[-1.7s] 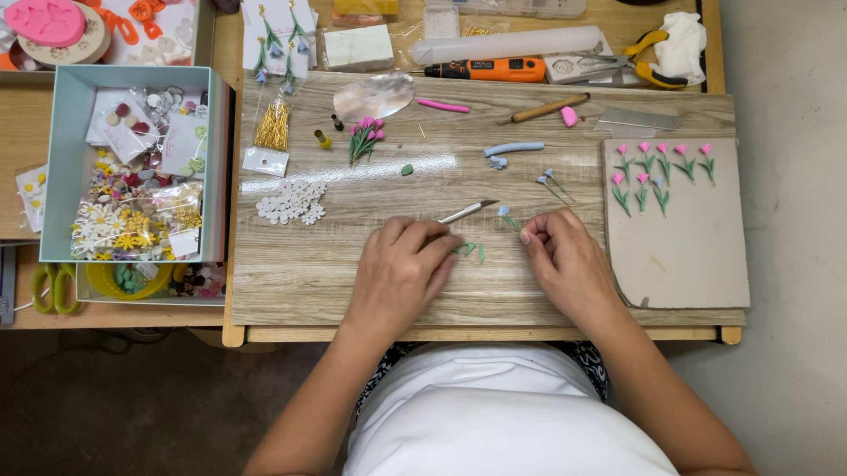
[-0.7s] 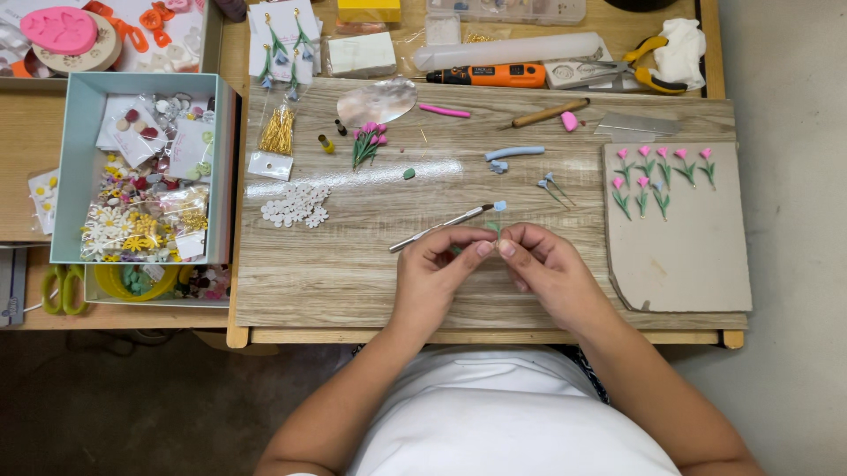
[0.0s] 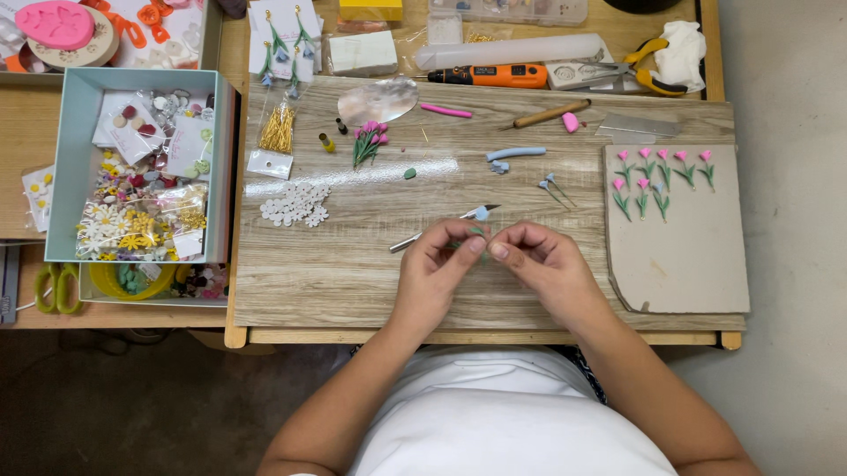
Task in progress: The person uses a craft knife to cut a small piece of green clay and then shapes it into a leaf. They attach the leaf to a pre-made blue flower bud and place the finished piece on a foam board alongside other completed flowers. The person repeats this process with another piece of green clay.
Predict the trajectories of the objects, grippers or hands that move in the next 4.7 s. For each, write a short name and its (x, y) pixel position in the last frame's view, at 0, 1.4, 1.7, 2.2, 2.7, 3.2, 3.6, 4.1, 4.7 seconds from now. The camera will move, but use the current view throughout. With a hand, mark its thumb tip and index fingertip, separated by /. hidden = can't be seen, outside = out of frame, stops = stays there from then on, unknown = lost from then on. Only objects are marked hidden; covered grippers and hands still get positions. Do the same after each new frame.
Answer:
blue clay flower bud on a stem: (482, 223) (448, 218) (447, 219) (456, 221) (482, 227) (484, 227) (483, 226) (485, 226) (489, 234)
small green clay leaf: (479, 254) (479, 254) (475, 252) (501, 255) (503, 246) (502, 249) (500, 242) stops
left hand: (482, 240)/(484, 234) (450, 238)/(455, 233) (450, 239)/(454, 234) (458, 239)/(462, 235) (482, 247)/(485, 243) (486, 246)/(488, 241) (486, 245)/(488, 240) (492, 247)/(495, 246) (500, 254)/(503, 253)
right hand: (490, 241)/(491, 243) (483, 268)/(484, 264) (482, 260)/(486, 255) (504, 256)/(506, 250) (513, 241)/(512, 238) (516, 238)/(511, 222) (498, 253)/(505, 244) (515, 239)/(516, 237) (509, 241)/(512, 237)

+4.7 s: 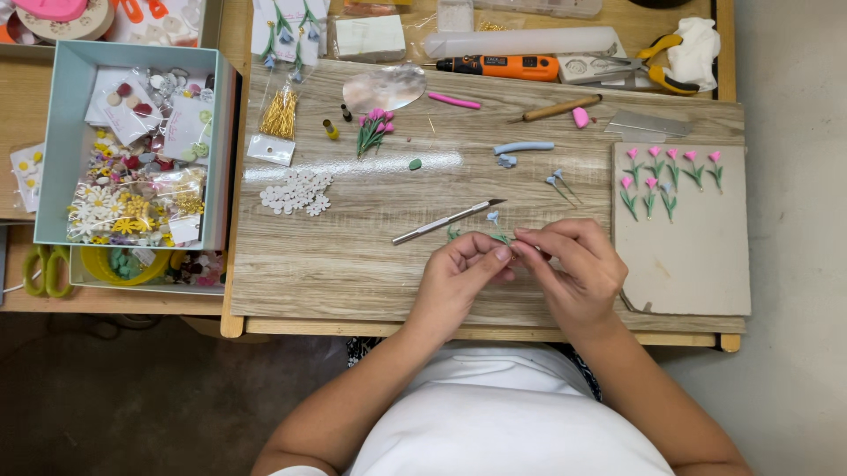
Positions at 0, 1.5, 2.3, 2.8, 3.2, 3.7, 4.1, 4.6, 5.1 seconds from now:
blue clay flower bud on a stem: (498, 229) (504, 231) (503, 235) (514, 249) (516, 246) (522, 244) (516, 245) stops
small green clay leaf: (507, 237) (509, 243) (508, 247) (513, 260) (516, 256) (522, 255) (514, 254) stops
left hand: (507, 249)/(510, 249) (512, 253)/(515, 255) (517, 261)/(514, 256) (522, 277)/(517, 273) (518, 276)/(516, 272) (518, 271)/(521, 268) (520, 274)/(516, 271) (519, 276)/(515, 273) (526, 282)/(520, 271)
right hand: (518, 236)/(522, 233) (520, 254)/(522, 249) (581, 266)/(537, 240) (526, 261)/(516, 251) (525, 261)/(527, 251) (549, 244)/(539, 241) (525, 260)/(527, 250) (521, 263)/(519, 250) (528, 259)/(532, 252)

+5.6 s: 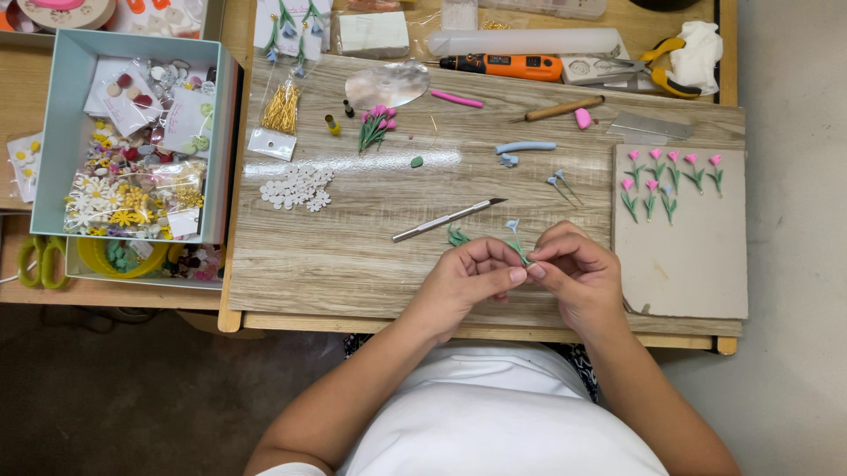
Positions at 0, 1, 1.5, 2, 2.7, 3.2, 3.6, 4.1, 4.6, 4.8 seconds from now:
blue clay flower bud on a stem: (516, 239) (525, 257) (524, 253) (525, 254) (525, 255) (531, 250) (541, 253) stops
right hand: (530, 262)/(537, 257) (528, 269)/(537, 263) (523, 278)/(530, 272) (530, 274)/(538, 269) (523, 279)/(531, 273) (530, 281)/(535, 275) (530, 282)/(538, 275) (534, 277)/(548, 260) (536, 267)/(550, 259) (536, 266)/(553, 257)

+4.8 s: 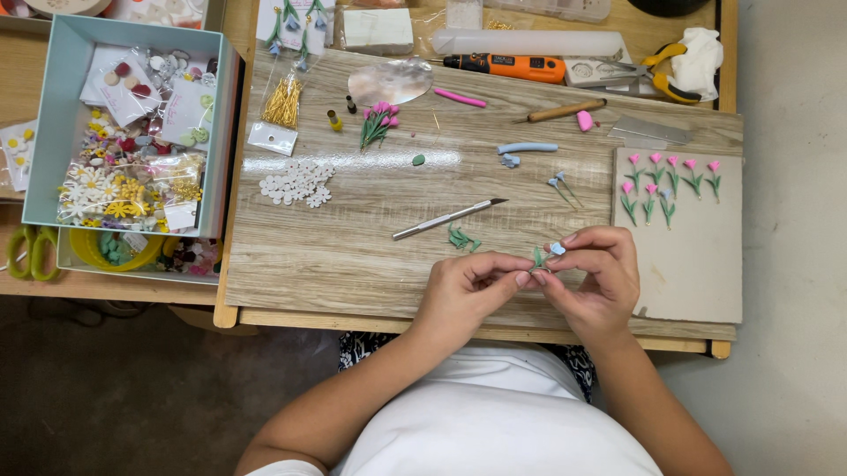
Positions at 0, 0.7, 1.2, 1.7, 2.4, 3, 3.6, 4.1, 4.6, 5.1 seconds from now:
blue clay flower bud on a stem: (548, 255) (535, 249) (519, 235) (517, 244) (508, 231) (497, 231) (513, 241) (508, 243) stops
small green clay leaf: (537, 257) (532, 257) (514, 245) (515, 252) (507, 241) (507, 241) (520, 248) (514, 248) stops
left hand: (525, 275)/(533, 262) (524, 268)/(530, 265) (514, 256)/(522, 263) (525, 270)/(513, 266) (503, 249)/(516, 254) (500, 242)/(513, 262) (501, 255)/(517, 257) (494, 249)/(517, 241) (499, 257)/(515, 245) (501, 257)/(524, 244)
right hand: (538, 267)/(555, 258) (570, 279)/(567, 267) (592, 270)/(546, 293) (564, 267)/(538, 297) (555, 267)/(532, 301) (505, 267)/(502, 266) (513, 267)/(511, 263) stops

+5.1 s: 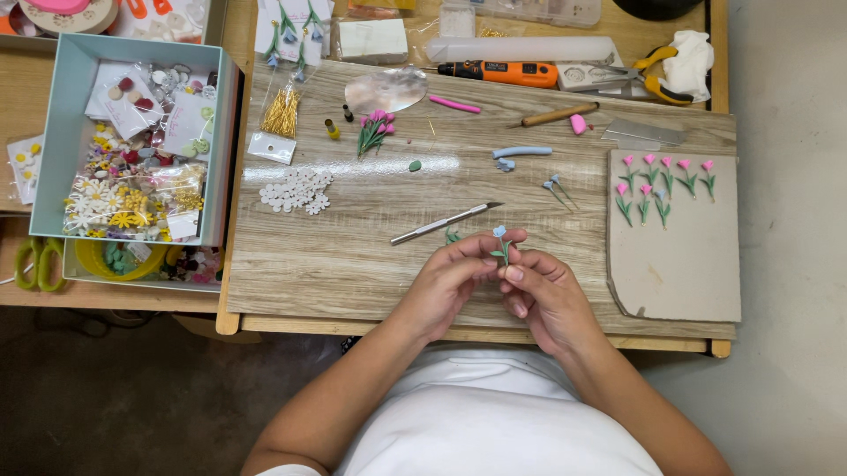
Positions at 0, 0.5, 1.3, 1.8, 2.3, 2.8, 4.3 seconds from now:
blue clay flower bud on a stem: (502, 245) (521, 238) (663, 198) (656, 196) (657, 191) (667, 191) (717, 185)
small green clay leaf: (506, 250) (527, 245) (670, 204) (664, 199) (662, 194) (672, 195) (679, 204)
left hand: (495, 259)/(518, 246) (509, 259)/(521, 238) (567, 250)/(583, 241) (577, 248)/(591, 240) (589, 239)/(603, 231) (623, 253)/(655, 248) (656, 253)/(685, 237)
right hand: (508, 271)/(508, 268) (524, 260)/(525, 263) (676, 220)/(673, 222) (677, 215)/(669, 218) (675, 216)/(668, 231) (713, 205)/(713, 187) (709, 215)/(728, 186)

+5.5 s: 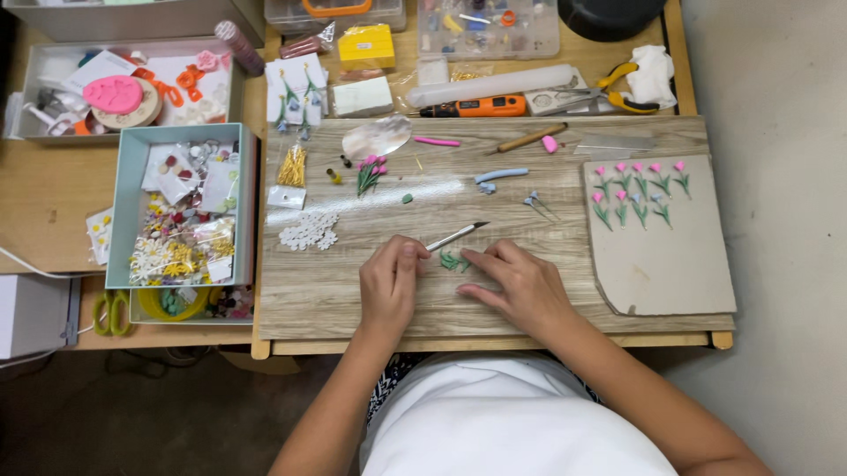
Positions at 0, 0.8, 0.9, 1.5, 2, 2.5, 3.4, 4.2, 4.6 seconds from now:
small green clay lump: (406, 198) (406, 198) (416, 228) hidden hidden hidden (418, 292) hidden hidden
left hand: (409, 241)/(427, 259) (417, 239)/(414, 214) (424, 242)/(421, 220) (441, 274)/(442, 257) (429, 267)/(430, 255) (437, 294)/(443, 296) (424, 279)/(427, 304) (436, 277)/(435, 310) (432, 282)/(442, 293)
right hand: (465, 285)/(469, 259) (458, 269)/(459, 260) (449, 262)/(451, 253) (458, 282)/(452, 268) (447, 270)/(448, 263) (450, 297)/(448, 289) (432, 304)/(423, 265) (443, 275)/(432, 274) (428, 301)/(420, 252)

